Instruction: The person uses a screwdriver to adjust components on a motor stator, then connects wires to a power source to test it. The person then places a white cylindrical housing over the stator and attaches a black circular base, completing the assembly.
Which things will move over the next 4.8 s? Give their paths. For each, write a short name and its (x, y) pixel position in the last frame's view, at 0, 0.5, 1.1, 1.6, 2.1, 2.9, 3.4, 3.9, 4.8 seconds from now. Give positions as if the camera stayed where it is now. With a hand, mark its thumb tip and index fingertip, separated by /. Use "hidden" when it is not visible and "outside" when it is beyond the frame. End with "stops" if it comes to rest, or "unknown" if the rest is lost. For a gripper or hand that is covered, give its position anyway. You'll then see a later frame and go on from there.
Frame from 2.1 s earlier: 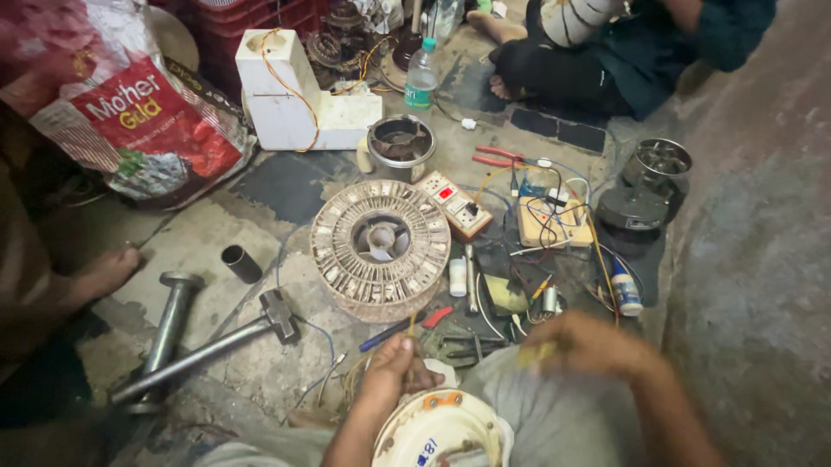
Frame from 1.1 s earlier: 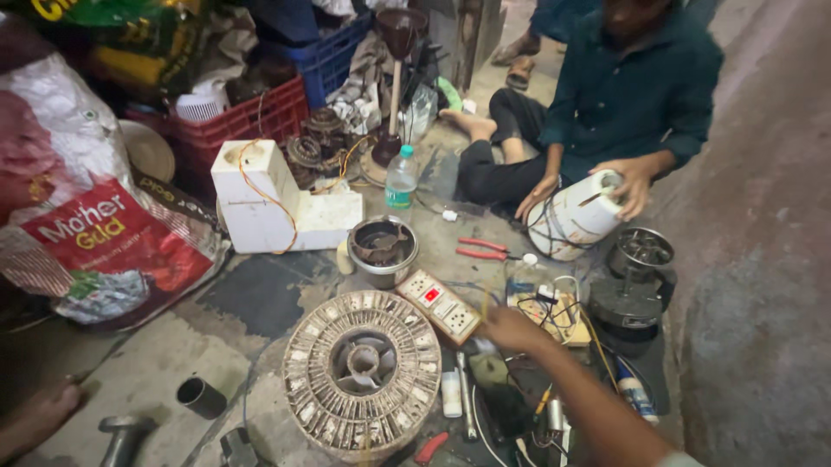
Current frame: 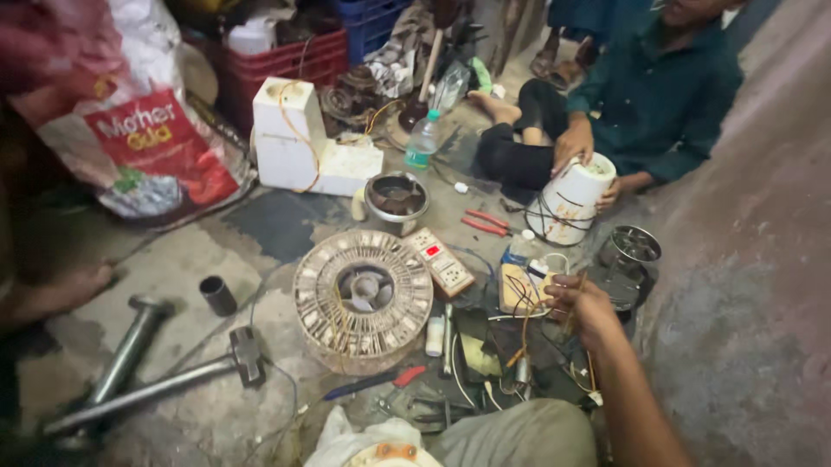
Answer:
white mixer grinder body with black base: (571, 200) (571, 200) (571, 200) (558, 164) (516, 203) (366, 254) (368, 258) (383, 252) (391, 258)
black power cord with white plug: (556, 218) (556, 218) (556, 218) (556, 218) (525, 277) (314, 252) (312, 254) (319, 256) (379, 295)
left hand: (247, 355)/(252, 345) (275, 399)/(279, 392) (167, 228)/(159, 200) (348, 363)/(349, 345) (447, 292)/(478, 302) (311, 274)/(316, 282) (309, 281)/(312, 289) (333, 281)/(327, 265) (392, 245)/(405, 219)
right hand: (563, 288)/(557, 274) (538, 314)/(537, 303) (571, 202)/(602, 175) (569, 150)/(604, 123) (535, 199)/(561, 165) (426, 267)/(426, 228) (425, 270)/(421, 242) (422, 230)/(423, 200) (485, 281)/(483, 271)

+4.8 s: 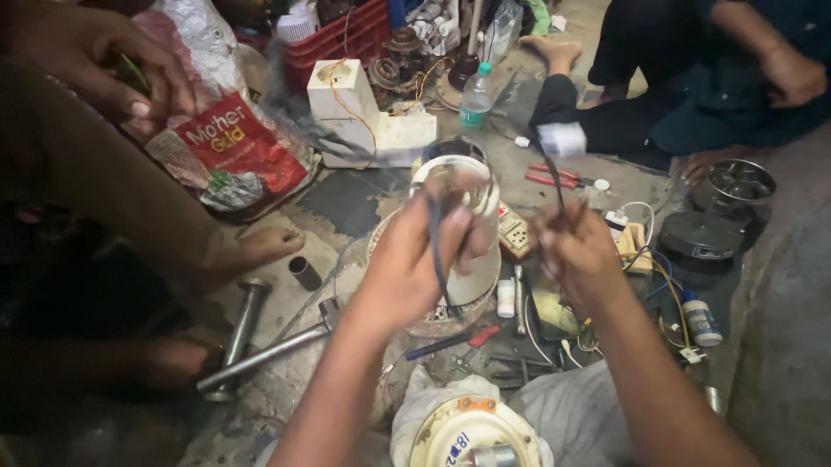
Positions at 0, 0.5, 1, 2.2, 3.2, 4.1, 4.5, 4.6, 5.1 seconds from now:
white mixer grinder body with black base: (457, 227) (457, 227) (457, 227) (457, 227) (456, 219) (457, 220) (444, 215) (432, 216) (428, 221)
black power cord with white plug: (441, 266) (383, 322) (485, 340) (455, 353) (437, 350) stops
left hand: (446, 220)/(458, 192) (352, 340)/(360, 332) (426, 298)/(439, 302) (401, 324)/(413, 313) (452, 291)/(412, 247) (471, 265)/(400, 220) (461, 250)/(398, 183) (448, 253)/(393, 180) (444, 274)/(389, 213)
right hand: (550, 243)/(547, 233) (583, 258)/(570, 242) (520, 337)/(497, 317) (523, 233)/(518, 220) (486, 208)/(480, 203) (502, 220)/(499, 216) (493, 229)/(489, 228) (489, 227)/(490, 227) (487, 230)/(483, 212)

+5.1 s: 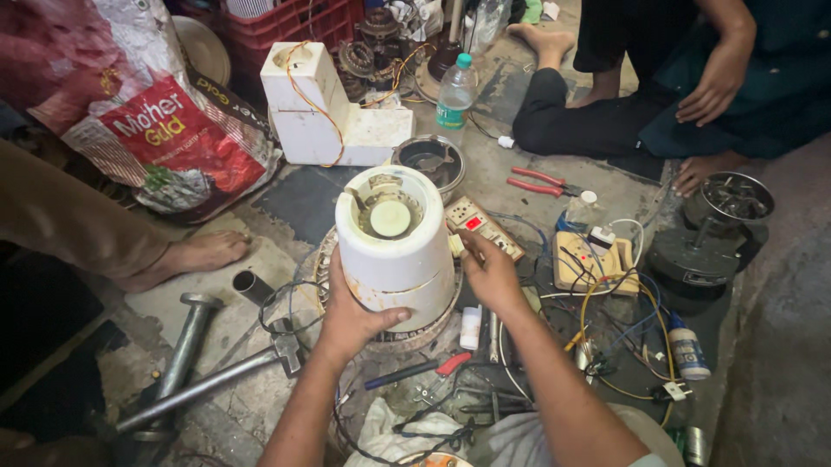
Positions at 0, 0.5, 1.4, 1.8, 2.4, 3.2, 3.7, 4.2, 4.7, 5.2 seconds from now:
black power cord with white plug: (403, 431) (403, 431) (409, 422) (420, 414) (425, 428) (426, 434) (420, 433) (420, 433) (432, 426) (433, 422)
left hand: (410, 315)/(347, 238) (411, 315)/(348, 239) (410, 318)/(344, 242) (409, 320)/(344, 243) (408, 322)/(341, 247) (407, 326)/(340, 252) (420, 298)/(336, 213) (423, 281)/(349, 207) (413, 286)/(343, 210) (417, 286)/(342, 207)
right hand: (465, 253)/(461, 232) (467, 253)/(462, 233) (498, 256)/(504, 240) (514, 226)/(524, 219) (579, 250)/(594, 243) (572, 249)/(583, 239) (481, 253)/(482, 239) (463, 225)/(472, 240) (575, 219)/(573, 209) (587, 242)/(589, 238)

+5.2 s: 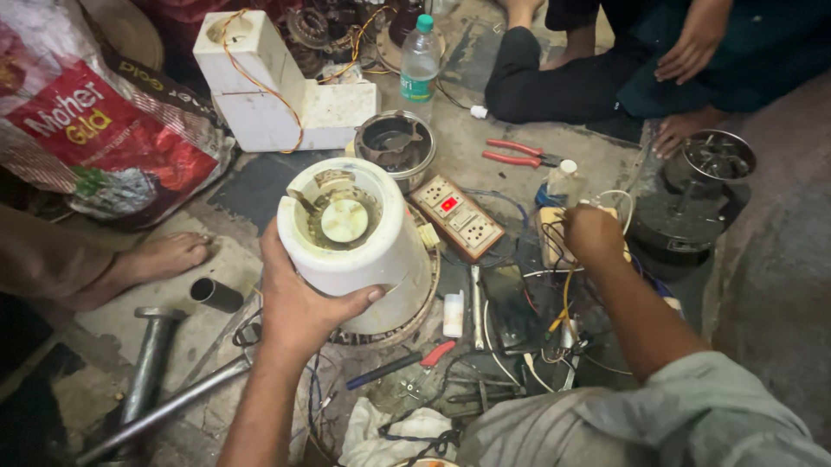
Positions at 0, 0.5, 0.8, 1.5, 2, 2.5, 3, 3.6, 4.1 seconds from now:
right hand: (564, 216)/(567, 212) (528, 203)/(524, 192) (437, 241)/(431, 221) (455, 223)/(453, 211) (437, 247)/(432, 225) (446, 231)/(443, 213) (558, 226)/(557, 214) (544, 219)/(552, 203) (439, 232)/(434, 221)

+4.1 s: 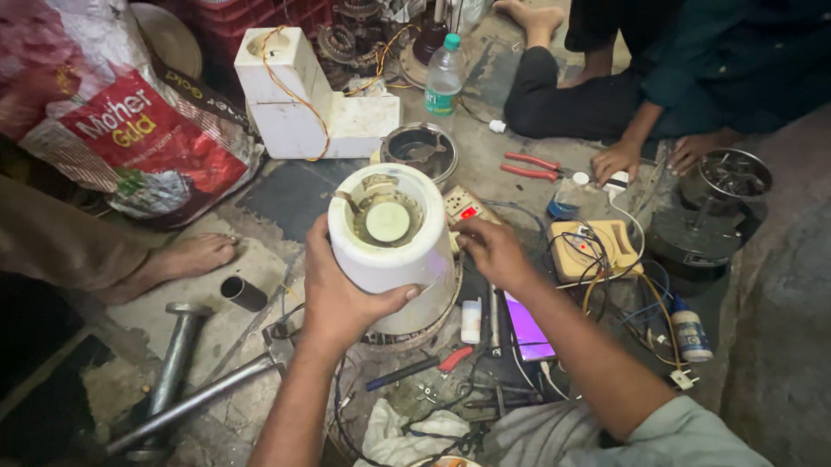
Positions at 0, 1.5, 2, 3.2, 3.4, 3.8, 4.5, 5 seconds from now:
white mixer grinder body with black base: (392, 246) (402, 243) (410, 252) (416, 248) (405, 223) (411, 267) (427, 245) (447, 237)
left hand: (411, 290)/(328, 213) (419, 294)/(340, 217) (423, 313)/(350, 227) (417, 304)/(357, 226) (380, 244)/(344, 213) (328, 248)/(373, 251) (324, 244)/(381, 260) (363, 249)/(350, 225)
right hand: (462, 240)/(456, 229) (463, 224)/(467, 211) (466, 229)/(455, 218) (467, 218)/(464, 203) (468, 211)/(465, 219) (472, 205)/(456, 216) (494, 182)/(466, 199) (514, 173)/(484, 177)

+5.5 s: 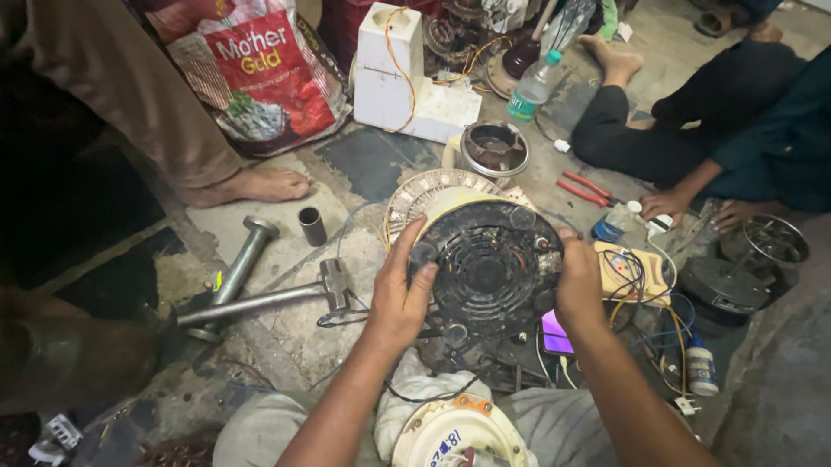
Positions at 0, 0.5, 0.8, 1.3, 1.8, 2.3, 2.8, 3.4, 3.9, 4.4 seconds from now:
white mixer grinder body with black base: (483, 263) (485, 265) (513, 255) (495, 240) (497, 240) (495, 243) (495, 245) (482, 243) (490, 260) (483, 261)
black power cord with white plug: (435, 397) (435, 397) (435, 397) (435, 397) (435, 397) (454, 391) (453, 389) (438, 398) stops
left hand: (432, 264)/(418, 221) (432, 263)/(418, 220) (468, 252)/(448, 208) (448, 226)/(431, 188) (451, 225)/(437, 187) (443, 226)/(437, 190) (447, 232)/(432, 195) (429, 226)/(415, 195) (435, 237)/(420, 212) (436, 230)/(419, 207)
right hand: (572, 235)/(548, 241) (571, 233)/(543, 240) (587, 228)/(560, 227) (599, 222)/(575, 225) (672, 263)/(674, 256) (607, 266)/(614, 251) (611, 258)/(622, 251) (564, 272)/(561, 246) (543, 271)/(539, 258) (579, 315)/(582, 300)

